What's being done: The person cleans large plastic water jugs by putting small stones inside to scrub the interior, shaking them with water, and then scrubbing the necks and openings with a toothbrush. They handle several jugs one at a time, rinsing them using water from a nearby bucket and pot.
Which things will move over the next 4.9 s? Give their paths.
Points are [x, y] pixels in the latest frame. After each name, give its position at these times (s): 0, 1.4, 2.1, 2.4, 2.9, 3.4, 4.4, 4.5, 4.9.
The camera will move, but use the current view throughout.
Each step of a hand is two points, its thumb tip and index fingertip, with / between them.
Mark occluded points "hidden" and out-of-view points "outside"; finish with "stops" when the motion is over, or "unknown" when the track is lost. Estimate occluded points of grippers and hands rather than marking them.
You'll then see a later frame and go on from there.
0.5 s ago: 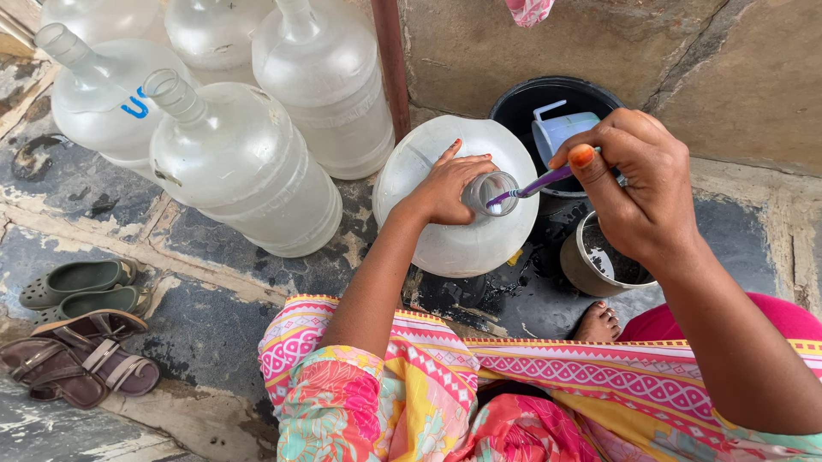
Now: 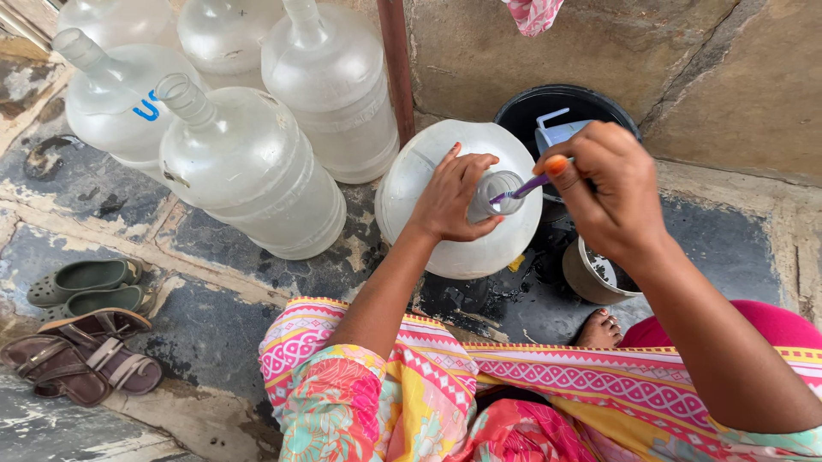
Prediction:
purple toothbrush: [528, 187] [510, 206] [502, 218] [492, 225] [503, 218] [500, 224] hidden hidden hidden
large translucent plastic water jug: [459, 201] [462, 218] [461, 224] [459, 230] [460, 229] [466, 220] [474, 230] [469, 222] [464, 221]
left hand: [494, 219]/[493, 163] [492, 240]/[505, 189] [490, 251]/[503, 201] [494, 263]/[501, 211] [512, 258]/[501, 211] [499, 256]/[494, 185] [462, 192]/[479, 148] [472, 235]/[506, 168] [489, 243]/[509, 201]
right hand: [551, 165]/[548, 170] [520, 187]/[519, 185] [510, 207]/[504, 209] [495, 215]/[496, 216] [501, 218]/[503, 212] [497, 231]/[495, 218] [491, 236]/[494, 220] [493, 236]/[496, 222] [496, 240]/[489, 226]

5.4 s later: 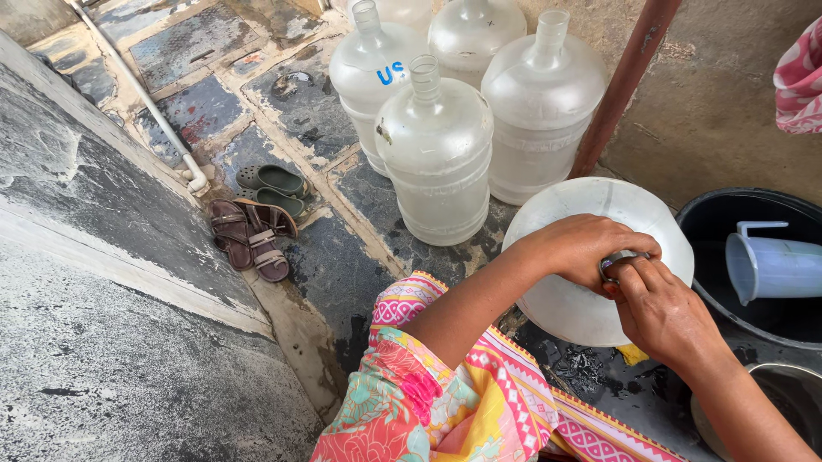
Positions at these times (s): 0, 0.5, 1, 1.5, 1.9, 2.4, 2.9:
left hand: [612, 297]/[653, 258] [604, 299]/[645, 259] [602, 299]/[640, 257] [595, 297]/[633, 254] [596, 294]/[630, 249] stops
right hand: [624, 297]/[621, 277] [618, 295]/[613, 276] [615, 293]/[607, 275] [611, 288]/[602, 271] [606, 282]/[599, 267] stops

